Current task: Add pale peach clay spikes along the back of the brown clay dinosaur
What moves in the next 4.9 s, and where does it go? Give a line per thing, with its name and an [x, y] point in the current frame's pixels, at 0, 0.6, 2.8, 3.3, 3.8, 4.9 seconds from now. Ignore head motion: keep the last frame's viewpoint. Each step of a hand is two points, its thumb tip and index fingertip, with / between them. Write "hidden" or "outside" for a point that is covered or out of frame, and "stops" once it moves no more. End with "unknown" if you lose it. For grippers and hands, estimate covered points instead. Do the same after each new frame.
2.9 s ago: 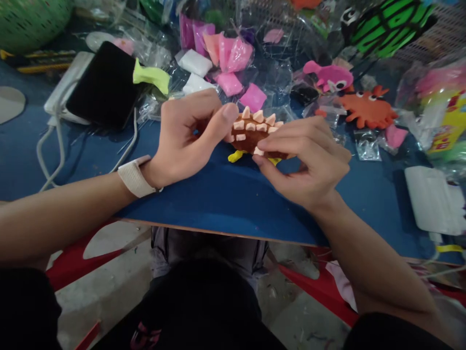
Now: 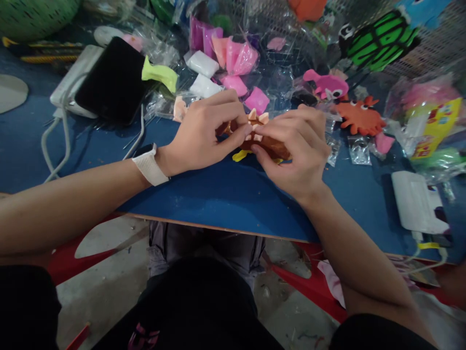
black smartphone: [114, 81] [114, 81] [114, 81] [114, 81] [117, 70] [117, 83]
left hand: [249, 127]/[241, 138] [253, 144]/[255, 146] [152, 77]/[151, 54] [159, 94]/[109, 35] [154, 93]/[128, 65] [113, 89]/[89, 33]

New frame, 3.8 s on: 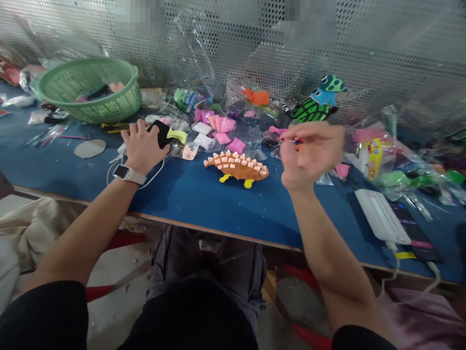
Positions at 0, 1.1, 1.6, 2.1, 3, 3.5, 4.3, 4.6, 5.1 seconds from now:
left hand: [174, 143]/[162, 131] [151, 142]/[145, 118] [152, 145]/[148, 120] [152, 146]/[149, 122] unknown
right hand: [279, 146]/[283, 134] [248, 156]/[248, 158] [246, 157]/[247, 158] [246, 157]/[247, 159] [244, 159]/[244, 160] stops

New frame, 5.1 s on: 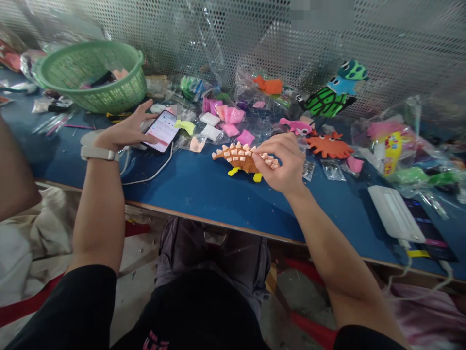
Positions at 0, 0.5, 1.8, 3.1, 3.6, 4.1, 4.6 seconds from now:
clear bag of pale peach clay: [197, 144] [197, 144] hidden [239, 150] [239, 150] [254, 118] [251, 120]
left hand: [166, 143]/[151, 100] [176, 136]/[163, 102] unknown
right hand: [255, 152]/[255, 155] [255, 152]/[255, 155] [256, 153]/[255, 156] [252, 152]/[255, 154] [253, 151]/[253, 152] [258, 128]/[260, 129] [259, 126]/[255, 126]

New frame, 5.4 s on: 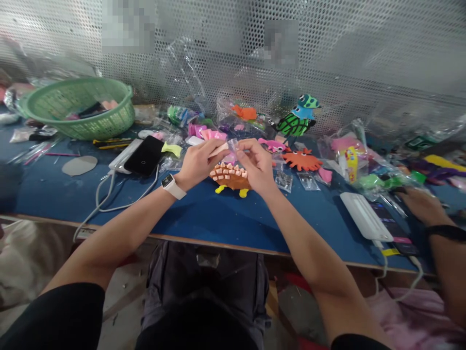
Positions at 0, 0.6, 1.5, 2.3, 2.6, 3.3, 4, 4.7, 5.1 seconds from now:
clear bag of pale peach clay: [226, 150] [229, 147] [232, 151] [231, 153] [229, 155] [227, 155] [225, 160] [219, 171] [221, 168]
left hand: [228, 152]/[225, 148] [223, 149]/[223, 144] [225, 150]/[232, 136] [227, 152]/[235, 135] [223, 147]/[236, 138] [218, 140]/[231, 138] [224, 145]/[235, 145] [233, 149]/[226, 157] [232, 146]/[226, 153]
right hand: [236, 151]/[233, 154] [239, 152]/[233, 146] [231, 156]/[229, 142] [233, 155]/[230, 148] [228, 162]/[224, 152] [225, 163]/[226, 155] [231, 157]/[227, 154] [225, 168]/[220, 167] [229, 164]/[223, 165]

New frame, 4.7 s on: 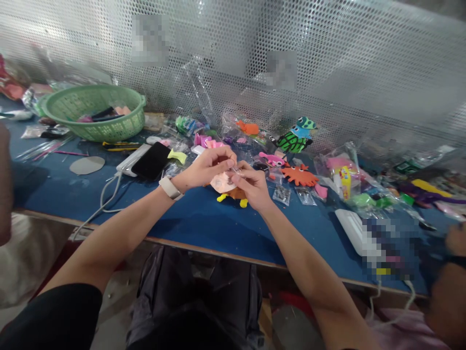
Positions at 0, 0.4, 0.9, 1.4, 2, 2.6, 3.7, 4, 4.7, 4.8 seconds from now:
clear bag of pale peach clay: [224, 180] [226, 177] [232, 177] [228, 175] [226, 173] [234, 167] [233, 168] [234, 170] [239, 163] [239, 163]
left hand: [240, 160]/[232, 167] [239, 158]/[231, 163] [240, 157]/[233, 165] [232, 158]/[233, 162] [231, 150]/[229, 154] [236, 157]/[226, 165] [231, 154]/[224, 162] [231, 156]/[226, 164] [236, 155]/[228, 162] [235, 155]/[228, 162]
right hand: [230, 177]/[225, 176] [234, 174]/[228, 174] [235, 175]/[230, 179] [228, 179]/[222, 174] [219, 186]/[223, 173] [229, 175]/[231, 167] [228, 176]/[227, 171] [225, 179]/[227, 174] [230, 169]/[234, 165] [229, 170]/[233, 161]

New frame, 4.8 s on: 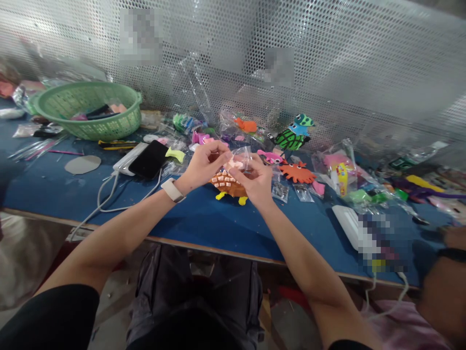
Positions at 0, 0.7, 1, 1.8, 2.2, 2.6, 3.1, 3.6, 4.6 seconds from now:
clear bag of pale peach clay: [237, 161] [231, 165] [232, 164] [229, 165] [230, 163] [230, 165] [231, 165] [230, 168] [228, 160]
left hand: [233, 153]/[227, 160] [230, 152]/[225, 159] [232, 154]/[222, 161] [229, 152]/[221, 159] [229, 150]/[222, 158] [228, 150]/[222, 158] [228, 152]/[221, 161] [228, 153]/[222, 160] [233, 148]/[214, 168]
right hand: [228, 169]/[231, 160] [227, 176]/[228, 171] [228, 178]/[230, 167] [233, 172]/[227, 168] unknown

